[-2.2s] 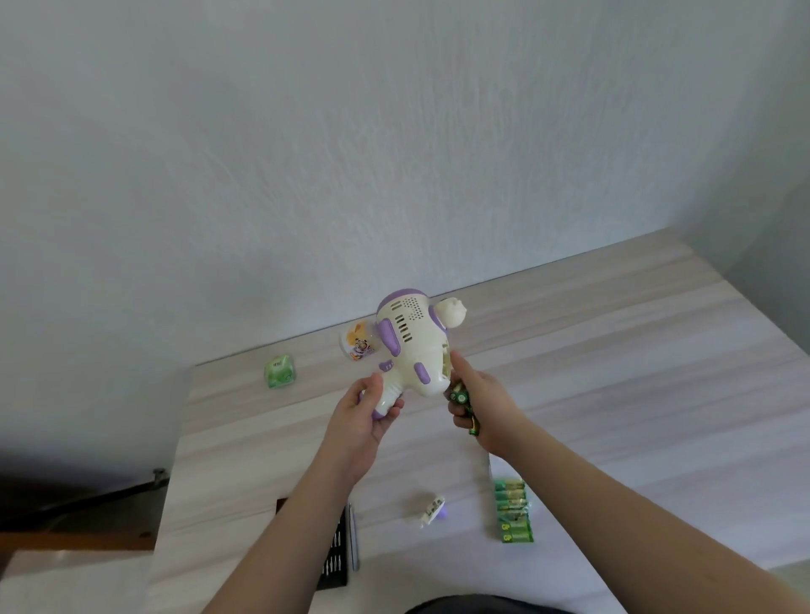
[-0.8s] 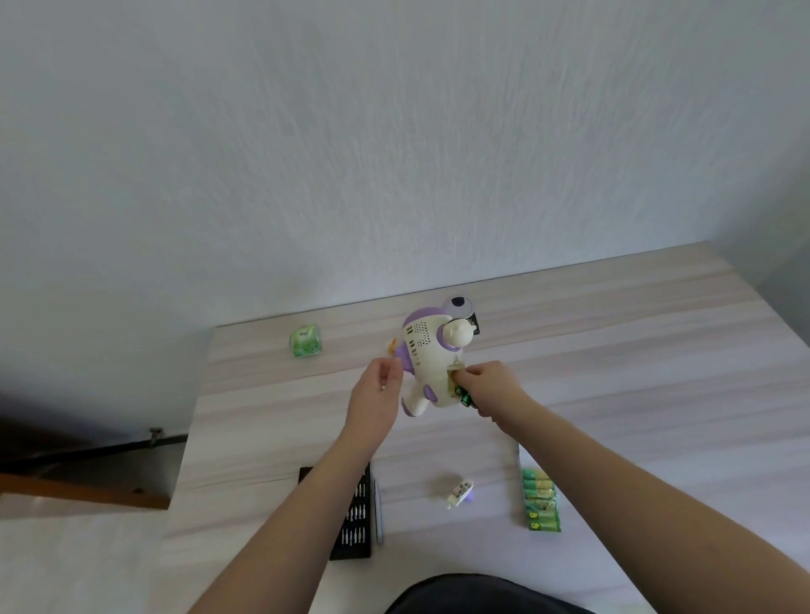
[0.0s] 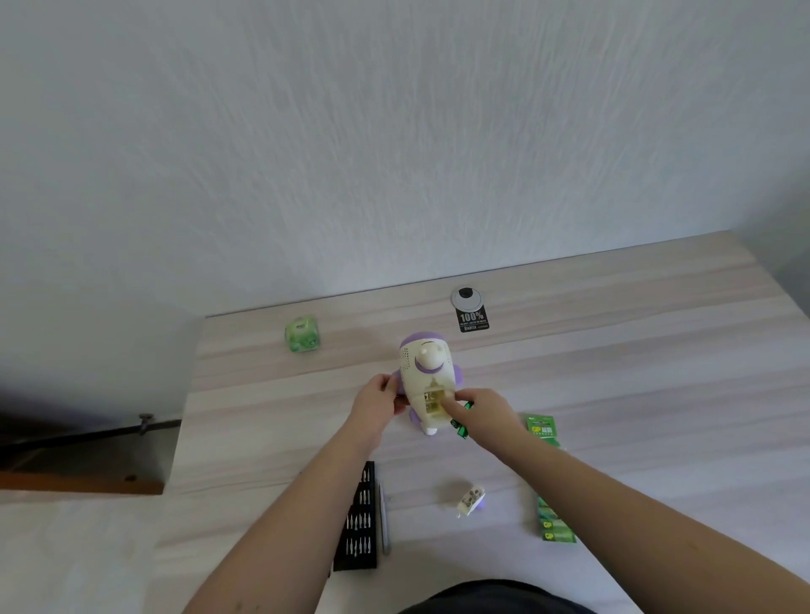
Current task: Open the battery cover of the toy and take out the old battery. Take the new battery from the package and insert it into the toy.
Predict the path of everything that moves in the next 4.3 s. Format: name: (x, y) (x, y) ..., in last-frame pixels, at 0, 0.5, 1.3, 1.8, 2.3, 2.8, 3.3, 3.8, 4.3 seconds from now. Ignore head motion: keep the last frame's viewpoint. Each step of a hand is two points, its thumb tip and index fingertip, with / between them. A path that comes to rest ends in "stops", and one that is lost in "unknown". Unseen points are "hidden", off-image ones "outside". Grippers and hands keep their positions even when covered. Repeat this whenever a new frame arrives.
bunch of four old green batteries: (461, 424) (476, 451) (454, 458) (449, 458) (454, 462) (459, 462) (456, 461) (450, 459) (439, 466)
left hand: (396, 378)/(403, 386) (361, 392)/(377, 400) (460, 489)/(444, 445) (457, 480)/(444, 435) (459, 478)/(449, 442) (459, 482)/(451, 439) (466, 487)/(444, 436) (453, 475)/(441, 439) (435, 485)/(428, 438)
right hand: (444, 394)/(445, 399) (458, 423)/(467, 429) (442, 464)/(457, 454) (450, 438)/(455, 434) (471, 419)/(463, 418) (482, 438)/(473, 426) (479, 453)/(462, 430) (473, 457)/(470, 461) (478, 452)/(472, 448)

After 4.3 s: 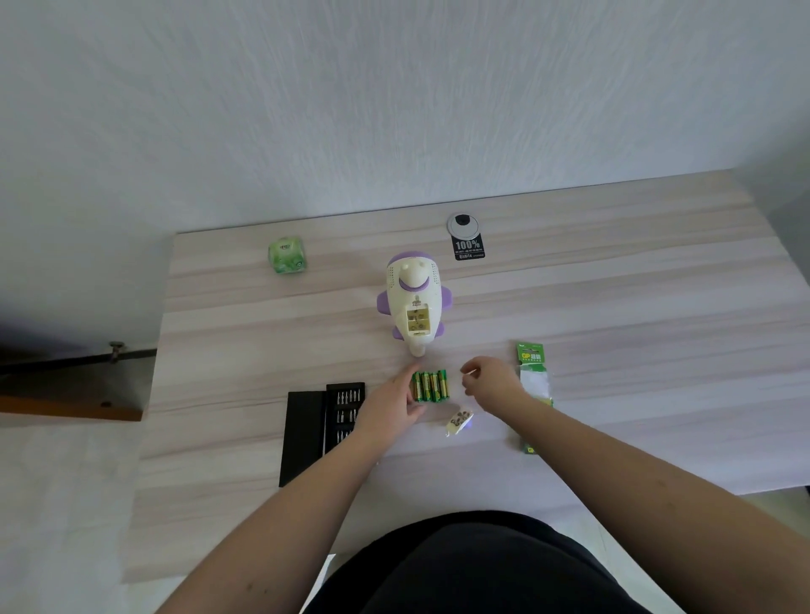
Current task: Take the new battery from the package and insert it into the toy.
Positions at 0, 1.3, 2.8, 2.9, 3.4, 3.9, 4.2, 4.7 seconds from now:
new green and gold AA battery: hidden hidden (578, 395) (586, 384) (543, 331) (469, 328) (386, 343) (340, 312)
new green and gold AA battery: hidden hidden (584, 388) (592, 378) (549, 324) (484, 313) (416, 333) (403, 314)
left hand: (426, 404)/(420, 361) (538, 435)/(532, 400) (541, 432)/(526, 384) (549, 416)/(524, 375) (553, 338)/(557, 321) (481, 327)/(479, 292) (392, 335)/(387, 305) (356, 309)/(355, 263)
right hand: (469, 375)/(462, 371) (562, 410)/(553, 402) (591, 393)/(589, 399) (597, 386)/(592, 391) (548, 347)/(532, 341) (462, 330)/(449, 309) (387, 350)/(372, 326) (386, 335)/(374, 311)

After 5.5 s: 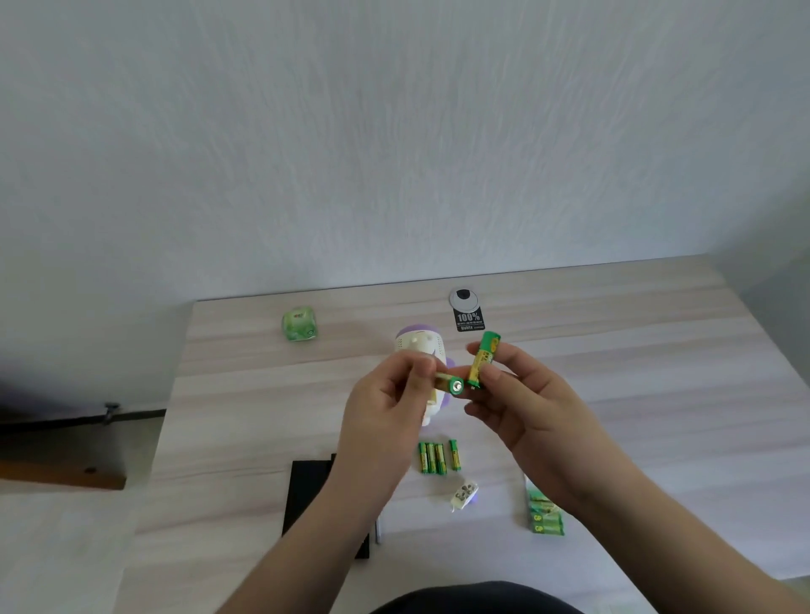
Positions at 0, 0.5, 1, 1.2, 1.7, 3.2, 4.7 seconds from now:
new green and gold AA battery: (447, 382) (442, 388) (441, 390) (423, 383) (391, 382) (420, 386) (419, 387)
new green and gold AA battery: (482, 360) (494, 366) (484, 378) (478, 376) (446, 388) (431, 386) (429, 387)
left hand: (428, 342)/(452, 372) (436, 371)/(458, 394) (441, 392)/(450, 401) (427, 386)/(434, 393) (392, 379)/(400, 380) (422, 395)/(422, 384) (508, 496)/(505, 499)
right hand: (484, 370)/(462, 351) (493, 354)/(468, 336) (481, 376)/(467, 345) (468, 387)/(474, 356) (447, 389)/(440, 379) (437, 394)/(433, 382) (576, 494)/(567, 488)

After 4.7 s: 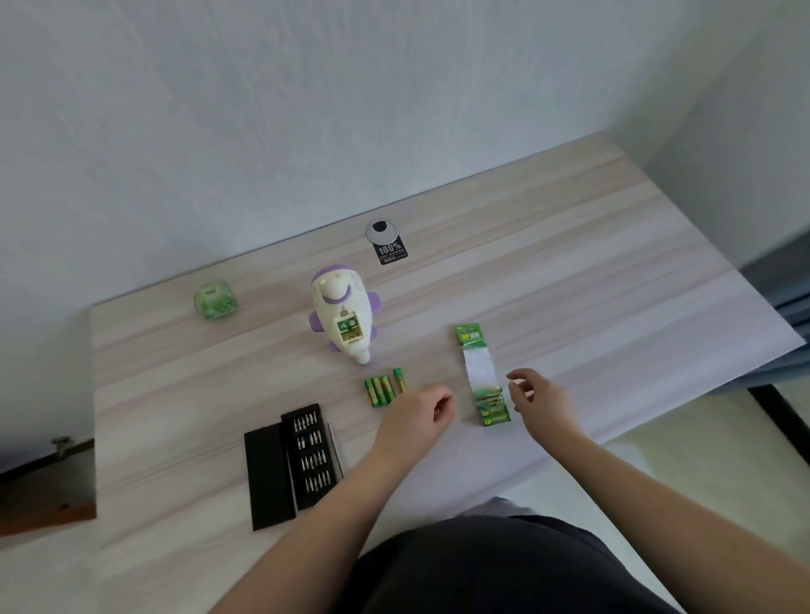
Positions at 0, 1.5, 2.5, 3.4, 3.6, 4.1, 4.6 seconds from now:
new green and gold AA battery: hidden hidden (453, 353) (155, 300) (80, 251) (193, 203) (236, 220)
new green and gold AA battery: hidden (485, 382) (462, 345) (185, 282) (178, 228) (250, 205) (271, 189)
left hand: (449, 401)/(448, 405) (491, 417)/(474, 409) (428, 343)/(435, 347) (128, 301)/(111, 276) (55, 255)/(14, 211) (153, 180)/(159, 147) (194, 213)/(219, 174)
right hand: (512, 382)/(505, 379) (491, 388)/(495, 384) (454, 357)/(449, 360) (115, 327)/(110, 269) (149, 267)/(81, 253) (281, 176)/(215, 201) (292, 208)/(230, 193)

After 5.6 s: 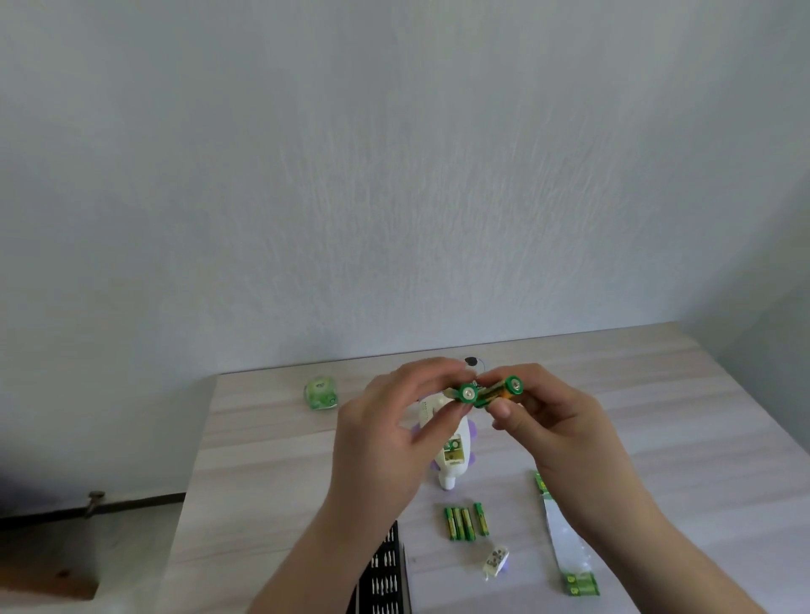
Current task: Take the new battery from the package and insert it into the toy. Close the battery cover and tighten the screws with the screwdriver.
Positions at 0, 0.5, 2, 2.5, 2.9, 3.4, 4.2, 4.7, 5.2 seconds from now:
white and purple bubble gun toy: (451, 438) (451, 438) (451, 438) (446, 431) (443, 431) (440, 441) (441, 452) (435, 454) (427, 450)
small white and purple battery cover: (496, 562) (496, 562) (496, 562) (496, 562) (496, 562) (496, 562) (496, 562) (493, 568) (469, 531)
new green and gold AA battery: (464, 394) (442, 437) (449, 453) (448, 454) hidden hidden hidden hidden hidden
new green and gold AA battery: (500, 390) (486, 435) (458, 453) (457, 452) hidden hidden hidden hidden hidden
left hand: (466, 400)/(459, 362) (446, 444)/(446, 427) (454, 459)/(452, 446) (426, 446)/(409, 423) (430, 432)/(424, 400) (439, 452)/(427, 397) (438, 448)/(433, 406) (417, 459)/(408, 411) (443, 511)/(442, 480)
right hand: (489, 406)/(476, 390) (484, 440)/(485, 428) (463, 459)/(461, 447) (465, 438)/(465, 421) (463, 443)/(464, 415) (462, 434)/(444, 416) (512, 521)/(505, 520) (488, 563)/(502, 562) (473, 543)/(481, 529)

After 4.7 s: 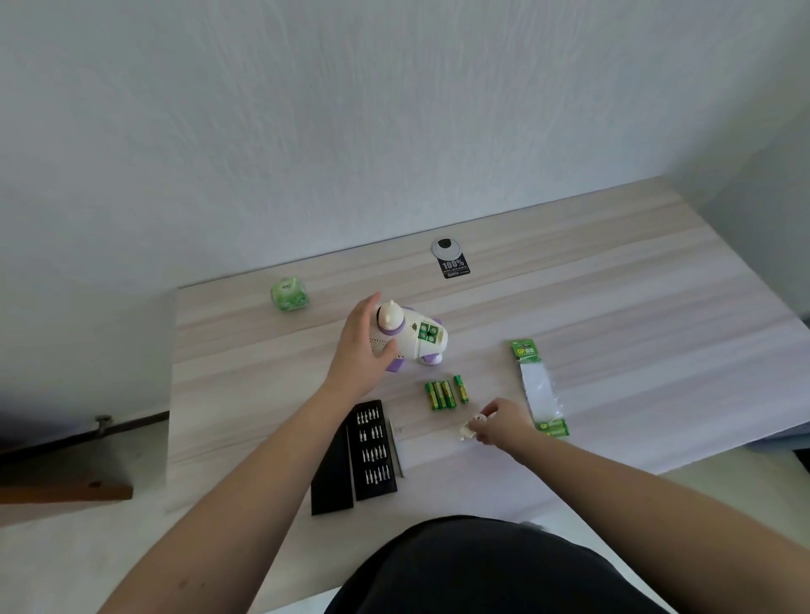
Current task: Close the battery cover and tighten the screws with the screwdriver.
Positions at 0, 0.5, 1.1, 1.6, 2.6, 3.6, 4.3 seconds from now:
small white and purple battery cover: (473, 427) (447, 399) (470, 364) (471, 342) (442, 316) (428, 323) (427, 324)
left hand: (391, 342)/(376, 297) (417, 384)/(414, 356) (475, 370)/(472, 341) (470, 346)/(466, 334) (424, 321)/(410, 281) (426, 337)/(421, 308) (425, 336)/(421, 310)
right hand: (469, 423)/(482, 421) (450, 409)/(459, 396) (478, 353)/(480, 354) (490, 327)/(477, 331) (451, 318)/(452, 319) (438, 327)/(443, 331) (436, 320)/(448, 325)

